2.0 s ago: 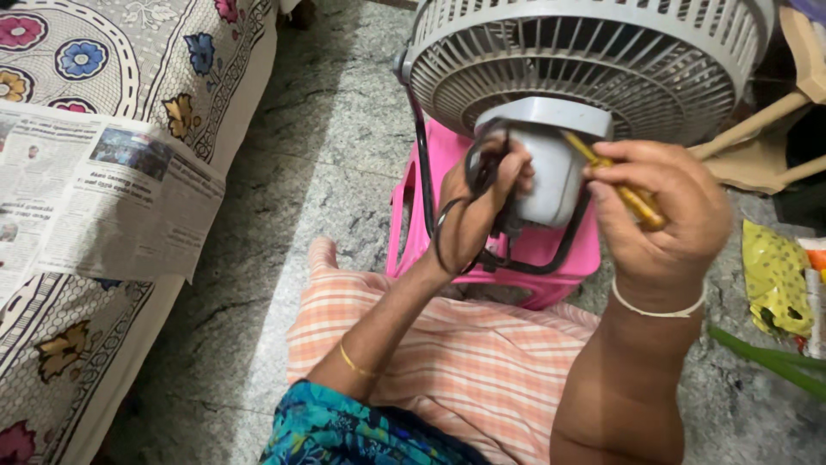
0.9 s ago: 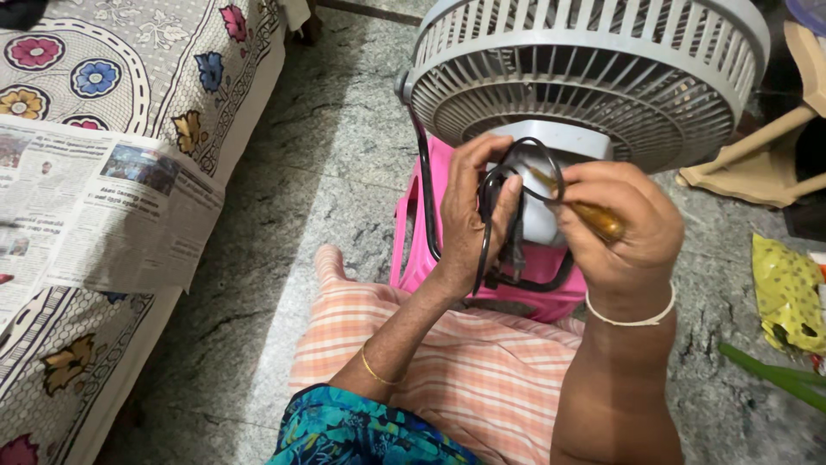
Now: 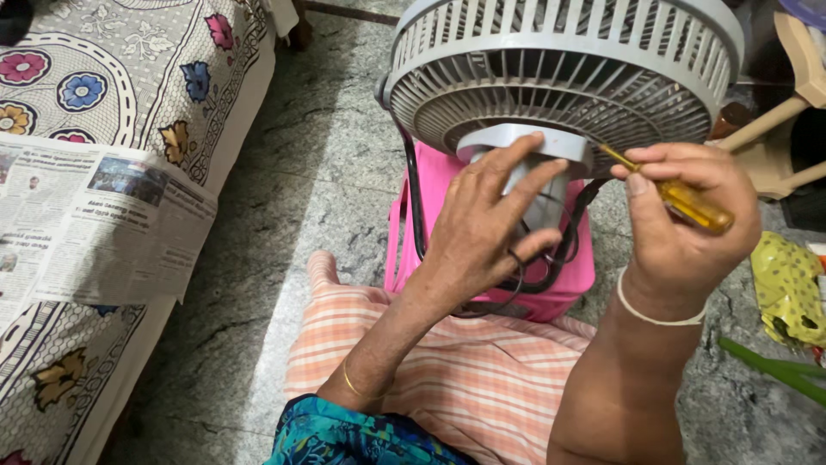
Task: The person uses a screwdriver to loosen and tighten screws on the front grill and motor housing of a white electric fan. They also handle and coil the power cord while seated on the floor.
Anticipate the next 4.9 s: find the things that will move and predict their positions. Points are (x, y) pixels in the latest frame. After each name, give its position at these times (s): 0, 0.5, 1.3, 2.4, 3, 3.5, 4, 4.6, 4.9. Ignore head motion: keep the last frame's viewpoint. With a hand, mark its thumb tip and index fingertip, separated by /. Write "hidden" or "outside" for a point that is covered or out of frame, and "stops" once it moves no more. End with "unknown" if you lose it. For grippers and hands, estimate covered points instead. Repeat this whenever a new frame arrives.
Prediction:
yellow screwdriver: (663, 187) (681, 180) (700, 187) (671, 188) (722, 196) (704, 186) (736, 189) (743, 176) (735, 174)
black power cord: (514, 278) (495, 302) (504, 303) (495, 331) stops
left hand: (564, 241)/(555, 166) (529, 318)/(587, 201) (501, 300)/(551, 206) (526, 236)/(562, 174) (525, 244)/(552, 183) (522, 248)/(550, 185) stops
right hand: (636, 166)/(658, 167) (653, 159)/(673, 165) (663, 165)/(693, 169) (645, 164)/(665, 174) (690, 171)/(718, 178) (667, 161)/(687, 174) (698, 164)/(720, 172) (711, 154)/(742, 158) (707, 155)/(731, 159)

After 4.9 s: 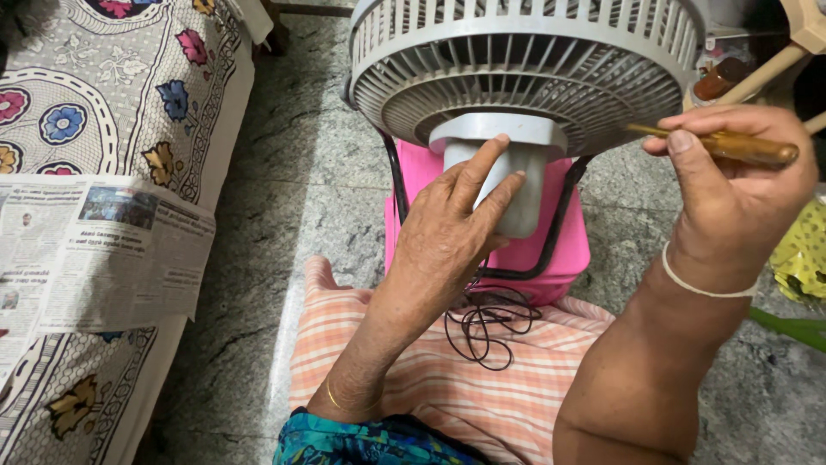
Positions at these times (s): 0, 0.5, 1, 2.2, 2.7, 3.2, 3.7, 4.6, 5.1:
yellow screwdriver: (710, 142) (738, 146) (729, 141) (737, 140) (775, 139) (705, 122) (761, 129) (649, 135) (590, 195)
left hand: (501, 241)/(517, 176) (499, 239)/(517, 175) (498, 242)/(517, 177) (494, 238)/(513, 176) (496, 240)/(512, 175) (498, 244)/(513, 178) (497, 244)/(515, 180) (487, 228)/(514, 175) (519, 234)/(521, 162)
right hand: (679, 125)/(704, 127) (702, 129)/(728, 129) (694, 135)/(720, 133) (769, 149)/(731, 144) (825, 133)/(787, 138) (739, 123)/(712, 123) (802, 148)/(772, 145) (643, 137)/(658, 125) (552, 178)/(576, 170)

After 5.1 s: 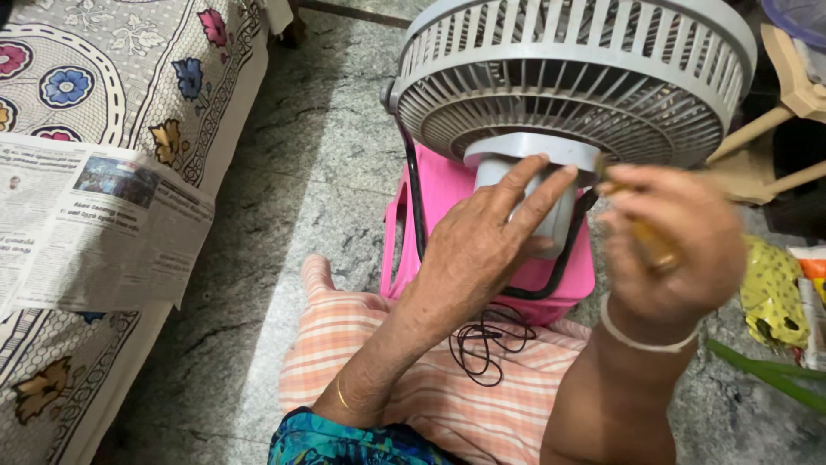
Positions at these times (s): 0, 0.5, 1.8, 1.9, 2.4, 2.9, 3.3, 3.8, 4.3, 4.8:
yellow screwdriver: (635, 217) (510, 233) (393, 149) (404, 155) (412, 140) (401, 142) (393, 137) (394, 155) (393, 144) (401, 145)
left hand: (546, 247)/(560, 177) (546, 224)/(512, 143) (410, 144)/(416, 140) (403, 143)/(401, 130) (397, 147)/(384, 136) (389, 144)/(382, 138) (379, 143)/(366, 135) (376, 150)/(375, 151) (371, 144)/(376, 146) (385, 151)/(387, 148)
right hand: (598, 196)/(625, 191) (509, 244)/(547, 192) (507, 218)/(505, 203) unknown

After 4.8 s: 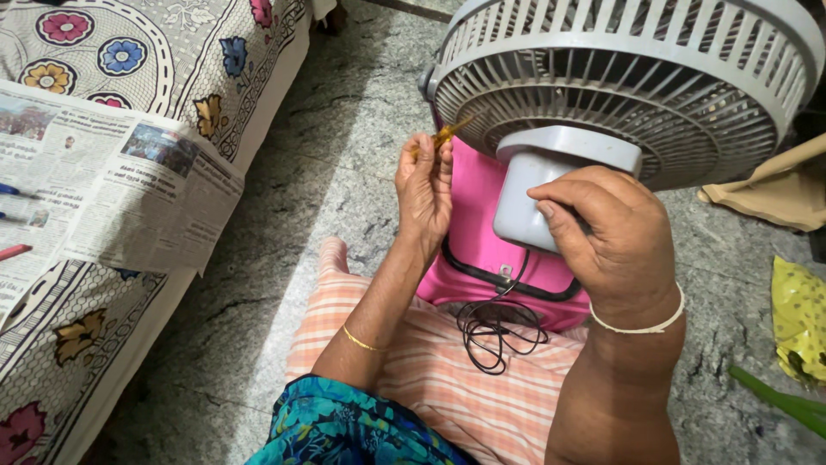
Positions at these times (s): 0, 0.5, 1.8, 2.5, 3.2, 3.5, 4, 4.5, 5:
yellow screwdriver: (439, 137) (438, 149) (441, 138) (430, 137) (448, 138) (442, 134) (441, 161) (466, 174) (450, 151)
left hand: (422, 142)/(424, 139) (422, 154)/(425, 152) (424, 145)/(428, 142) (418, 138)/(420, 135) (438, 145)/(456, 144) (442, 145)/(453, 144) (443, 164)/(458, 159) (466, 173)/(479, 172) (451, 158)/(469, 161)

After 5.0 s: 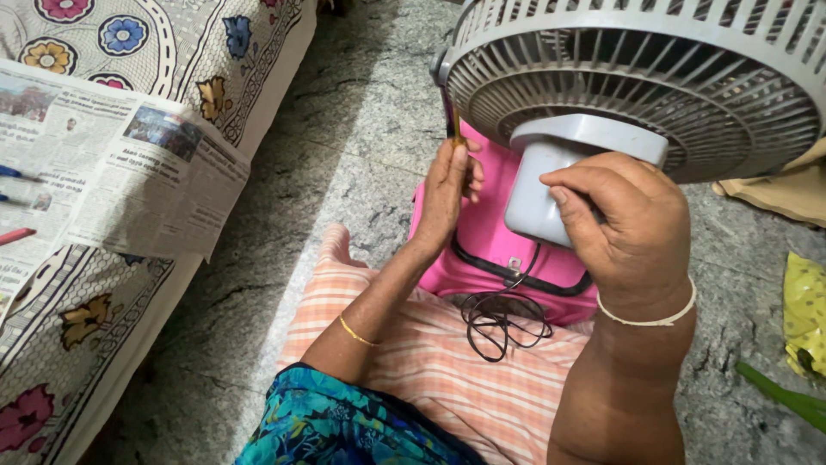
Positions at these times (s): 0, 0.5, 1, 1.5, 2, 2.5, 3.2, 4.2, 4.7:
yellow screwdriver: (457, 142) (474, 166) (487, 181) (503, 195) (660, 228) outside outside outside outside
left hand: (458, 150)/(477, 153) (473, 171)/(491, 172) (485, 190)/(499, 169) (498, 206)/(479, 159) (514, 261)/(507, 185) (504, 185)/(509, 162) (494, 182)/(496, 163) (580, 252)/(596, 210) (645, 162)/(675, 139)
right hand: (552, 192)/(551, 179) (550, 190)/(550, 177) (552, 190)/(552, 176) (538, 207)/(517, 176) (633, 182)/(628, 162) outside outside outside outside

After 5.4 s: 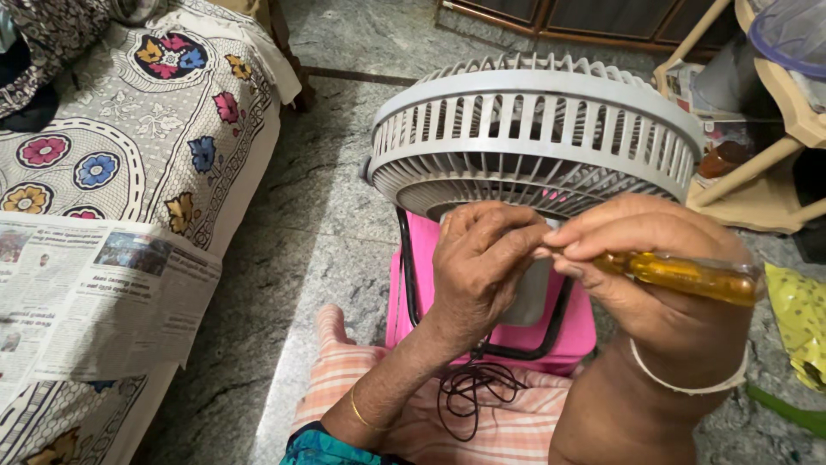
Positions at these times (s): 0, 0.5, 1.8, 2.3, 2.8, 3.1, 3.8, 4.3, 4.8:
yellow screwdriver: (639, 265) (726, 210) (711, 210) (667, 213) (744, 227) (735, 233) (766, 221) (754, 193) (758, 195)
right hand: (572, 266)/(586, 242) (701, 198)/(721, 208) (684, 198)/(703, 202) (645, 201)/(676, 196) (718, 227)/(743, 227) (712, 226)/(736, 224) (750, 209)/(761, 213) (730, 185)/(749, 186) (740, 206)/(745, 201)

